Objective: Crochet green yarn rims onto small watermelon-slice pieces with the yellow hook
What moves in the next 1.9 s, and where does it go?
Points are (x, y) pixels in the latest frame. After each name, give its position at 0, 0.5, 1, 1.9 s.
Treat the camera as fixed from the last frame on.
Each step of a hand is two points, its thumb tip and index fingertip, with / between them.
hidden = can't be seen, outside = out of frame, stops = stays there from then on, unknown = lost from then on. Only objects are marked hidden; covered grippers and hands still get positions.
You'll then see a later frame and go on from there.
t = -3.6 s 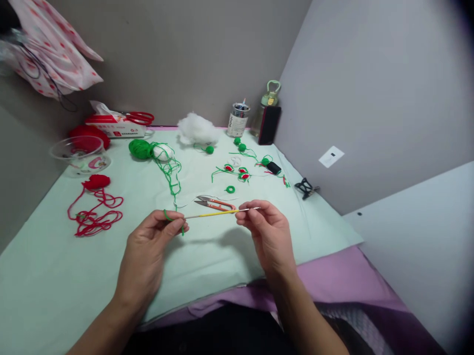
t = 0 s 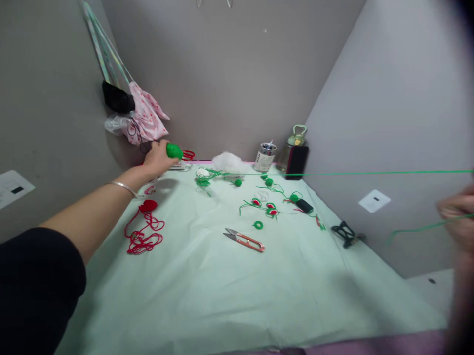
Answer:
green yarn ball: (173, 151) (183, 176) stops
left hand: (182, 152)/(178, 146) (249, 208)/(254, 184) unknown

